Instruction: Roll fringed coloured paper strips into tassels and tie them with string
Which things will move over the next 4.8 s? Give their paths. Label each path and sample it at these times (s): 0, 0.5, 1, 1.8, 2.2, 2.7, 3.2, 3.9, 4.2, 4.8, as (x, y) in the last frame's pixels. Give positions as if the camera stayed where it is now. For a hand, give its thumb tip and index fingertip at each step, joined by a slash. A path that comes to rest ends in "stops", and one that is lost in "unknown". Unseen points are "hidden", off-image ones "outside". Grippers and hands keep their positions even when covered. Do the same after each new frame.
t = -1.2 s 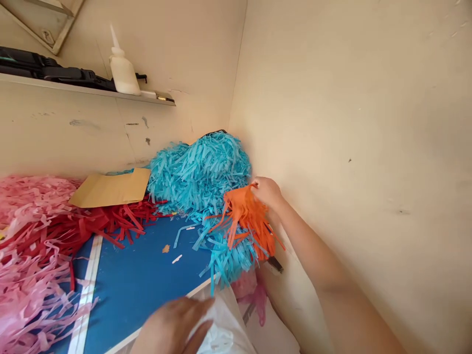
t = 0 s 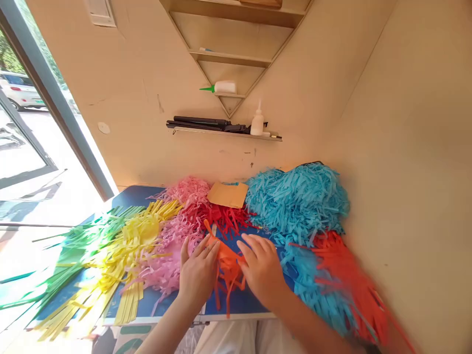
orange fringed paper strip: (227, 262) (207, 253) (256, 260) (259, 269) (246, 275) (250, 273) (251, 273) (252, 267) stops
left hand: (214, 256)/(224, 246) (192, 264)/(200, 248) (243, 276)/(252, 269) (254, 287)/(260, 281) (230, 294)/(240, 276) (239, 267)/(240, 274) (238, 269)/(237, 278) (245, 283)/(248, 277) (240, 269)/(243, 272) (243, 260)/(239, 268)
right hand: (241, 265)/(233, 258) (191, 295)/(196, 266) unknown

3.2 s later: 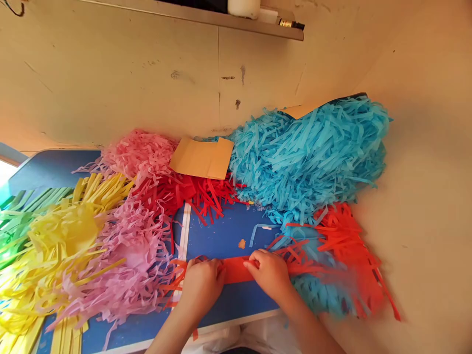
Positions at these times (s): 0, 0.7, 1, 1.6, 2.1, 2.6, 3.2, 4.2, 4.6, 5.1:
orange fringed paper strip: (236, 269) (237, 267) (238, 262) (237, 260) (238, 258) (236, 257) (235, 257) (232, 256) stops
left hand: (219, 266)/(219, 273) (229, 285)/(233, 275) (222, 267)/(226, 269) (225, 255)/(221, 263) (225, 254)/(221, 256) (229, 262)/(228, 262) (217, 260)/(218, 264) (224, 262)/(230, 263) (227, 261)/(231, 261) (223, 256)/(227, 256)
right hand: (250, 261)/(252, 266) (256, 283)/(243, 271) (255, 273)/(250, 267) (252, 257)/(258, 263) (252, 253)/(256, 256) (245, 257)/(248, 262) (252, 254)/(255, 261) (239, 257)/(240, 264) (234, 254)/(236, 256) (235, 251)/(238, 253)

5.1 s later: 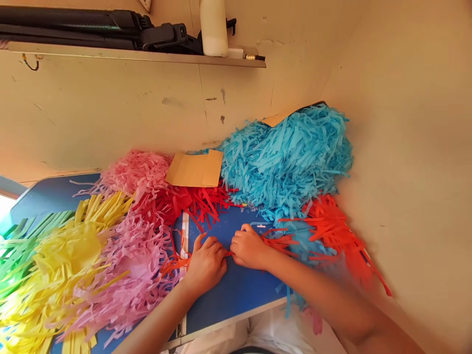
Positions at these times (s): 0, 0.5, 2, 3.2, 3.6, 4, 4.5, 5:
orange fringed paper strip: (229, 253) (231, 254) (233, 265) (241, 312) (241, 315) (223, 322) (219, 320) (227, 324)
left hand: (223, 255)/(227, 254) (221, 256)/(224, 258) (227, 261)/(232, 265) (229, 279)/(238, 279) (238, 284)/(245, 280) (222, 271)/(225, 282) (225, 267)/(229, 270) (232, 272)/(236, 274)
right hand: (234, 250)/(237, 251) (239, 250)/(241, 254) (233, 258)/(234, 267) (236, 282)/(244, 285) (241, 277)/(246, 276) (249, 214)/(246, 213) (240, 252)/(236, 249) (243, 269)/(244, 264)

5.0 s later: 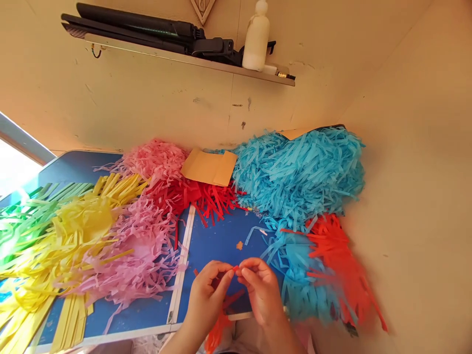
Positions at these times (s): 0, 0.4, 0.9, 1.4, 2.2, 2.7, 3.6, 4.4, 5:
orange fringed paper strip: (220, 320) (223, 303) (215, 323) (220, 306) outside outside outside outside outside
left hand: (232, 270)/(234, 273) (230, 275)/(236, 279) (239, 289)/(238, 289) (239, 307)/(246, 311) outside outside outside outside outside
right hand: (243, 269)/(243, 265) (238, 274)/(242, 271) (239, 282)/(240, 289) (249, 303)/(245, 308) outside outside outside outside outside

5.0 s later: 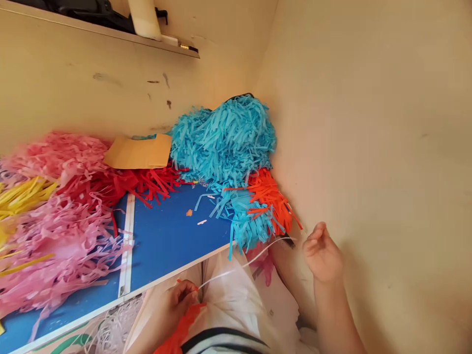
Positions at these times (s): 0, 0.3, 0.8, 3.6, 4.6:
orange fringed paper strip: (181, 329) (199, 323) (190, 336) hidden hidden
blue fringed paper strip: hidden hidden hidden (244, 211) (236, 175)
white string: (247, 263) (220, 298) (236, 280) hidden hidden
left hand: (198, 292)/(193, 304) (217, 294)/(215, 303) (205, 310)/(202, 319) (221, 262)/(225, 264) (223, 168)/(221, 161)
right hand: (317, 231)/(318, 227) (242, 268)/(237, 286) (281, 230)/(273, 229) (243, 194)/(243, 197) (248, 148)/(249, 149)

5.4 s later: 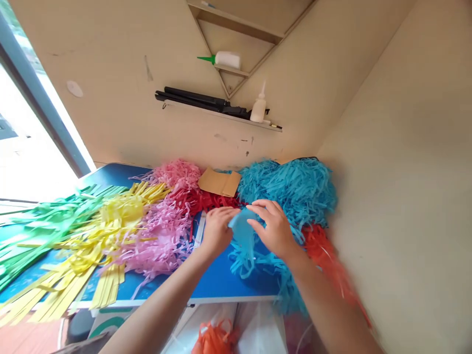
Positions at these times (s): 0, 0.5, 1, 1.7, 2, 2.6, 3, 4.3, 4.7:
blue fringed paper strip: (243, 236) (176, 226) (213, 240) (231, 261) (241, 266) (237, 261) (226, 272) (230, 275) (230, 274)
left hand: (228, 226)/(241, 215) (153, 255)/(166, 224) (191, 264)/(200, 245) (232, 282)/(235, 268) (229, 287)/(235, 271) (224, 269)/(232, 255) (177, 263)/(187, 240) (221, 266)/(219, 272) (222, 264)/(217, 271)
right hand: (249, 227)/(241, 222) (146, 275)/(139, 256) (208, 242)/(213, 224) (224, 276)/(226, 262) (260, 245)/(263, 238) (250, 270)/(240, 265) (257, 282)/(244, 275) (238, 267)/(238, 271) (240, 267)/(241, 271)

